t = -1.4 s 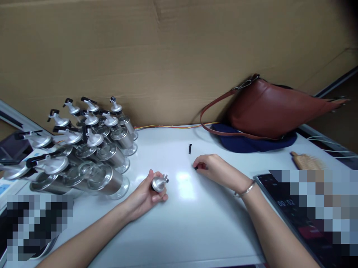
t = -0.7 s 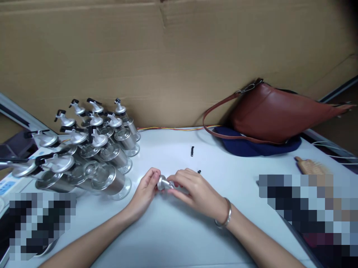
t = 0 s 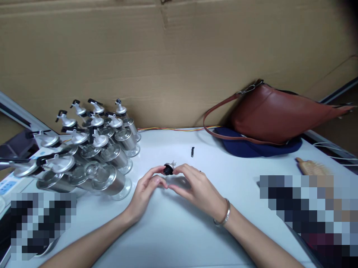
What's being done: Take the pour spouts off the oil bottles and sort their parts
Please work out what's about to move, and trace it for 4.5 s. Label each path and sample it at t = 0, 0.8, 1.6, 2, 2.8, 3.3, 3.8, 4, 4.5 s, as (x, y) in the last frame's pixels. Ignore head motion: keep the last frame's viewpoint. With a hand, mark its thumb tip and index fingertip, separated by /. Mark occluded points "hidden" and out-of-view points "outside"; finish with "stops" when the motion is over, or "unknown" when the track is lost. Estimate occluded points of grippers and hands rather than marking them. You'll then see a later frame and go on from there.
silver pour spout body: (171, 167) (170, 177) (171, 180) (173, 183) (168, 181) (164, 181) (161, 181) (161, 181) (168, 177)
black ribbed stopper: (168, 170) (174, 177) (175, 180) (179, 183) (175, 181) (173, 181) (169, 182) (167, 182) (177, 177)
left hand: (159, 176)/(165, 169) (168, 183)/(168, 171) (168, 186)/(170, 180) (166, 188)/(168, 182) (161, 180)/(164, 188) (158, 173)/(152, 191) (160, 171)/(150, 189) (160, 170)/(150, 188) (162, 183)/(162, 183)
right hand: (171, 184)/(172, 177) (178, 180)/(178, 181) (173, 177)/(181, 185) (176, 177)/(185, 188) (173, 177)/(175, 187) (171, 184)/(171, 184) (172, 185)/(168, 183) (175, 184)/(167, 184) (178, 176)/(177, 179)

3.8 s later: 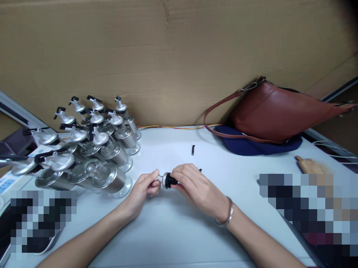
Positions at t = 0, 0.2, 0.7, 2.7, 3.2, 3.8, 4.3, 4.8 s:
silver pour spout body: (163, 179) (162, 179) (169, 175) (155, 166) (157, 163) (164, 155) stops
black ribbed stopper: (171, 180) (168, 180) (178, 175) (184, 162) (175, 182) (172, 178) (166, 187) (167, 184)
left hand: (161, 170)/(151, 187) (161, 168)/(151, 186) (163, 181)/(163, 181) (151, 173)/(149, 176) (157, 171)/(155, 163) (164, 179)/(167, 169) (174, 202)/(173, 169) (170, 190)/(172, 177)
right hand: (174, 183)/(169, 181) (176, 183)/(168, 182) (179, 174)/(178, 177) (186, 165)/(186, 159) (174, 186)/(172, 183) (175, 185)/(171, 179) (176, 193)/(167, 182) (174, 189)/(168, 183)

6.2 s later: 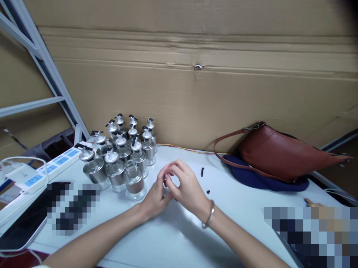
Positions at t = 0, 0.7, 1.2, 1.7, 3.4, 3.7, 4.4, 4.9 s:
glass and steel oil bottle: (116, 174) (115, 174) (105, 174) (185, 218) (191, 222) (192, 227) (103, 221) (111, 175)
silver pour spout body: (111, 156) (109, 149) (107, 141) (204, 182) (202, 208) (209, 196) (216, 220) (209, 222)
black spout lever: (106, 149) (106, 139) (106, 128) (212, 169) (207, 198) (213, 182) (220, 211) (215, 215)
black ribbed stopper: hidden hidden hidden hidden hidden (206, 207) (214, 230) (206, 229)
left hand: (176, 191)/(172, 170) (177, 193)/(178, 184) unknown
right hand: (168, 176)/(165, 178) (105, 157)/(114, 157) (96, 145)/(111, 140) (202, 189)/(194, 176) (206, 224)/(193, 199) (215, 203)/(197, 194) (222, 223)/(210, 221) (210, 225)/(204, 223)

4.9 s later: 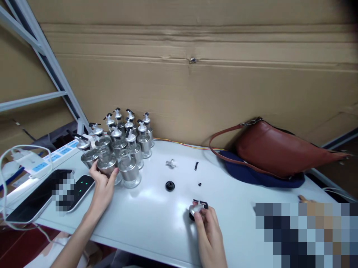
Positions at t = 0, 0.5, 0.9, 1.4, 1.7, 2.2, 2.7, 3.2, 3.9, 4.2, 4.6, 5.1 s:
silver pour spout body: (196, 210) (186, 216) (173, 173) (174, 188) (175, 190) (175, 189) (170, 179) (172, 182) (172, 180) stops
black spout lever: (201, 203) (197, 214) (181, 171) hidden hidden hidden (203, 158) (205, 166) (201, 166) (199, 166) (199, 165) (198, 163)
black ribbed stopper: (192, 216) (181, 215) (168, 174) (169, 189) (171, 191) (171, 190) (165, 182) (167, 184) stops
left hand: (117, 168)/(99, 159) (136, 192)/(124, 177) (180, 178)/(173, 169) (179, 194)/(172, 189) (181, 199)/(176, 190) (181, 196)/(177, 190) (175, 185)/(171, 177) (175, 185)/(173, 180) (175, 185)/(173, 178) (176, 186)/(173, 178) (175, 184)/(175, 178) (177, 186)/(176, 177)
right hand: (196, 212)/(192, 211) (189, 215)/(188, 211) (180, 174)/(176, 170) (174, 178)/(178, 183) (178, 177)/(180, 188) (182, 174)/(180, 188) (201, 158)/(200, 161) (208, 167)/(207, 167) (210, 169)/(203, 164) (208, 171)/(199, 165) (203, 171)/(195, 169) (182, 172)/(182, 180)

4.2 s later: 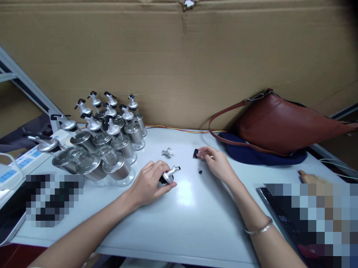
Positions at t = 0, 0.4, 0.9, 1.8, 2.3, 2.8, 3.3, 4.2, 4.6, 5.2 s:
silver pour spout body: (168, 176) (169, 175) (171, 174) (167, 169) (168, 169) (169, 169) (173, 173) (176, 167) (177, 176) (185, 154)
small black spout cap: (179, 168) (180, 168) (180, 169) (197, 171) (204, 172) (203, 173) hidden hidden hidden hidden
black ribbed stopper: (163, 179) (164, 179) (166, 178) hidden hidden (164, 173) (167, 174) (170, 167) (171, 177) (161, 175)
left hand: (175, 182)/(170, 173) (173, 179)/(172, 172) (175, 181)/(174, 171) (168, 174)/(170, 165) (170, 174)/(171, 165) (170, 176)/(172, 165) (172, 180)/(172, 170) (169, 165)/(169, 174) (171, 169)/(166, 181) (158, 168)/(155, 177)
right hand: (208, 157)/(198, 151) (202, 158)/(193, 156) (180, 165)/(181, 174) (200, 158)/(202, 161) (210, 173)/(202, 174) (213, 172)/(199, 173) (176, 171)/(175, 174) (182, 170)/(176, 169) (185, 176)/(176, 176) (189, 150)/(189, 159)

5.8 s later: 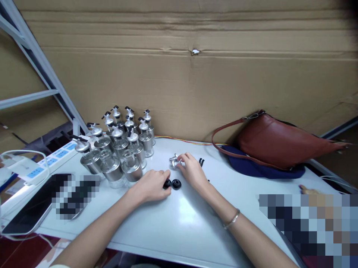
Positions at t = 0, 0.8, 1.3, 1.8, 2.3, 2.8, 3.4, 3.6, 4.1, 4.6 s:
glass and steel oil bottle: (132, 167) (132, 167) (126, 167) (116, 164) (120, 166) (120, 166) (120, 166) (120, 166) (120, 166) hidden
glass and steel oil bottle: (93, 162) (94, 164) (78, 193) (96, 187) (172, 223) (196, 221) (201, 228) (201, 233) (157, 202) (134, 173)
silver pour spout with black lever: (82, 145) (82, 145) (47, 162) (76, 169) (171, 206) (201, 208) (209, 214) (206, 212) (225, 193) (214, 188)
left hand: (168, 186)/(167, 182) (94, 149)/(85, 144) (63, 165)/(67, 163) (90, 175)/(90, 171) (172, 213)/(174, 196) (198, 219)/(204, 200) (205, 223)/(207, 208) (201, 224)/(207, 203) (152, 196)/(156, 180) (133, 167)/(130, 151)
right hand: (179, 164)/(176, 163) (142, 197)/(147, 167) (124, 196)/(136, 168) (122, 186)/(125, 165) (178, 209)/(169, 185) (203, 222)/(192, 193) (213, 231)/(196, 203) (207, 233)/(192, 197) (238, 191)/(221, 187) (225, 186)/(214, 178)

